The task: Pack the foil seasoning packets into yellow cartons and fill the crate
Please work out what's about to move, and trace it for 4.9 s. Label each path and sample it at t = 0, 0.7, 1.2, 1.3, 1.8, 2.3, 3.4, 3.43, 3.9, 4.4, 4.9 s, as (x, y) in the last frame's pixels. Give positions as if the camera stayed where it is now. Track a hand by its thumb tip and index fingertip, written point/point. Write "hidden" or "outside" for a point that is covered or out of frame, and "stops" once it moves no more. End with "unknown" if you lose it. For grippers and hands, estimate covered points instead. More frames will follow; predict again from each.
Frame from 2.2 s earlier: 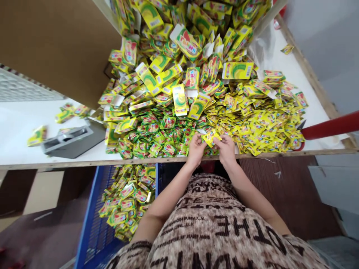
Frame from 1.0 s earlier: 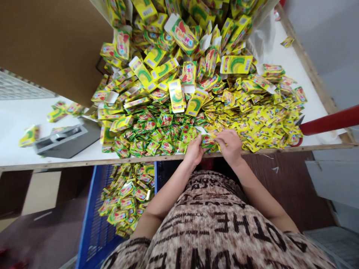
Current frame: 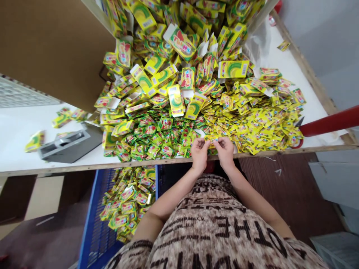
yellow carton: (195, 106) (193, 108) (206, 141) (205, 144) (202, 142) (201, 147) (199, 149) (199, 149) (178, 156) hidden hidden
small stack of foil seasoning packets: (211, 140) (218, 137) (221, 129) (216, 132) (206, 138) (202, 141) hidden hidden hidden hidden hidden
small stack of foil seasoning packets: hidden hidden hidden hidden hidden hidden hidden hidden (226, 145) (219, 142) (219, 144)
left hand: (211, 142)/(206, 142) (199, 119)/(192, 105) (203, 141)/(203, 139) (203, 142)/(203, 140) (211, 151)/(208, 147) (204, 148)/(203, 143) (200, 143)/(200, 141) (200, 144)/(200, 142) (174, 151)/(172, 145) (135, 182)/(133, 182) (218, 149)/(217, 145)
right hand: (213, 141)/(217, 142) (218, 138)/(222, 140) (219, 132)/(219, 127) (216, 134)/(216, 134) (209, 142)/(204, 139) (202, 141)/(201, 142) (200, 142)/(200, 141) (201, 143)/(200, 142) (226, 149)/(224, 144) (220, 142)/(222, 143) (219, 148)/(222, 151)

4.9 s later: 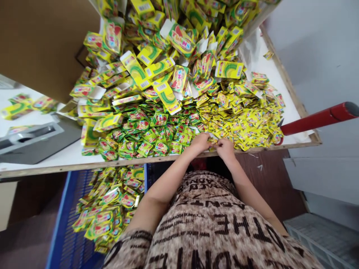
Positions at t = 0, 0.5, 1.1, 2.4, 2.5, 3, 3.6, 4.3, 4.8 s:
yellow carton: (167, 97) (167, 97) (200, 125) (202, 144) (202, 144) (204, 143) (205, 142) (203, 144) hidden
small stack of foil seasoning packets: (213, 140) (211, 144) (227, 131) hidden hidden hidden hidden hidden hidden
left hand: (212, 145)/(211, 141) (197, 127)/(200, 124) (199, 128)/(198, 123) (206, 146)/(206, 140) (206, 145)/(206, 139) (204, 143)/(204, 140) (206, 139)/(207, 137) (207, 144)/(209, 137) (106, 172)/(100, 168)
right hand: (213, 144)/(217, 147) (211, 144)/(214, 146) (222, 132)/(223, 131) (200, 149)/(201, 148) (202, 144)/(201, 144) (209, 142)/(208, 137) (207, 137)/(207, 137) (230, 129)/(233, 123) (230, 129)/(234, 122)

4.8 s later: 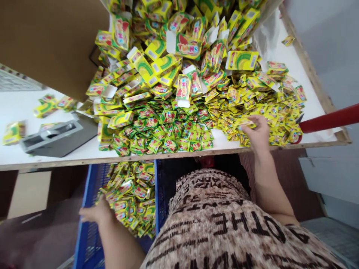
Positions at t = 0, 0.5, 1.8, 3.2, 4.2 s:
yellow carton: (183, 89) (183, 89) (176, 89) (208, 139) (207, 143)
small stack of foil seasoning packets: (246, 123) (212, 138) (213, 138) hidden hidden
left hand: (119, 167)/(113, 163) (202, 142)/(204, 140) (181, 101)/(171, 93) (211, 144)/(209, 135) (206, 141)/(210, 137)
right hand: (241, 126)/(246, 119) (211, 138)/(215, 137) (218, 139)/(215, 136) (212, 142)/(207, 140) (212, 139)/(210, 140)

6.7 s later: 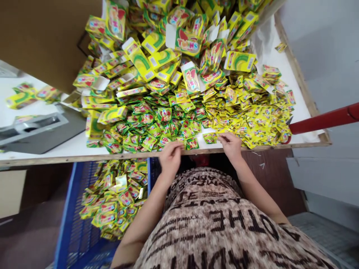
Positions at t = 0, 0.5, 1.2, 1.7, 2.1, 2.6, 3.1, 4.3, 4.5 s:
yellow carton: (191, 78) (191, 78) (191, 78) (191, 78) (190, 73) (212, 135) (210, 138) stops
small stack of foil seasoning packets: (210, 137) (211, 137) (212, 136) (210, 140) (214, 143) (220, 126) (212, 130) hidden hidden
left hand: (179, 147)/(182, 145) (208, 138)/(206, 129) (208, 138)/(208, 131) (203, 119)/(205, 117) (199, 84)/(180, 64) (214, 141)/(212, 126) (217, 140)/(214, 135) stops
right hand: (220, 137)/(218, 136) (219, 138)/(212, 139) (208, 138)/(209, 132) (212, 144)/(209, 140) (216, 144)/(213, 142) (221, 128)/(217, 124) (212, 133)/(213, 134) (216, 136)/(215, 135) (220, 137)/(217, 134)

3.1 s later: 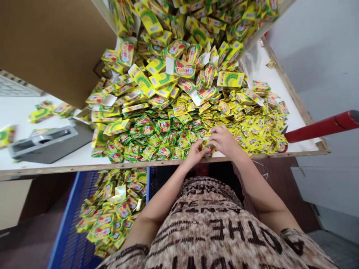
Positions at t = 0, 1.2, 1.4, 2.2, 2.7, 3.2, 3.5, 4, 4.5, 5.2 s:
yellow carton: (205, 96) (205, 96) (205, 96) (205, 96) (205, 96) (205, 96) (207, 96) (205, 120) (202, 128) (212, 141)
small stack of foil seasoning packets: hidden hidden hidden hidden (186, 143) (195, 140) (217, 144) (224, 141) (226, 133) (219, 137)
right hand: (207, 142)/(208, 143) (211, 145)/(210, 145) (215, 146)/(212, 144) (210, 147)/(207, 143) (184, 144)/(190, 143) (197, 142)/(201, 146) (216, 144)/(219, 146) (224, 140)/(223, 138) (224, 133)/(224, 132) (218, 141)/(218, 143)

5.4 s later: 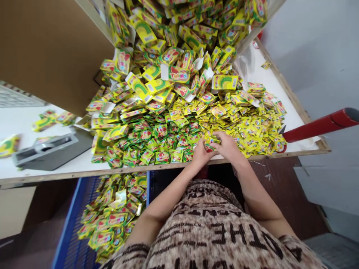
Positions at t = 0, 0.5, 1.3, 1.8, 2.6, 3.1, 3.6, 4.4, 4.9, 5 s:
yellow carton: (209, 146) (199, 152) (199, 151) (200, 152) (197, 153) (144, 181) hidden hidden hidden hidden
yellow carton: (184, 92) (184, 92) (184, 92) (184, 92) (184, 92) (184, 92) (184, 92) (192, 91) (203, 144) (203, 144)
small stack of foil seasoning packets: hidden hidden hidden hidden hidden (195, 138) (202, 143) (213, 153) (228, 137) (218, 136)
left hand: (214, 151)/(207, 144) (206, 154)/(206, 149) (198, 146)/(197, 143) (202, 149)/(201, 147) (201, 156)/(205, 147) (139, 176)/(139, 171) unknown
right hand: (212, 143)/(210, 140) (198, 158)/(198, 155) (203, 144)/(201, 143) (203, 148)/(202, 146) (215, 134)/(222, 130) (196, 140)/(195, 137) (195, 141)/(191, 141) (213, 155)/(214, 157) (221, 140)/(224, 144) (218, 139)/(220, 143)

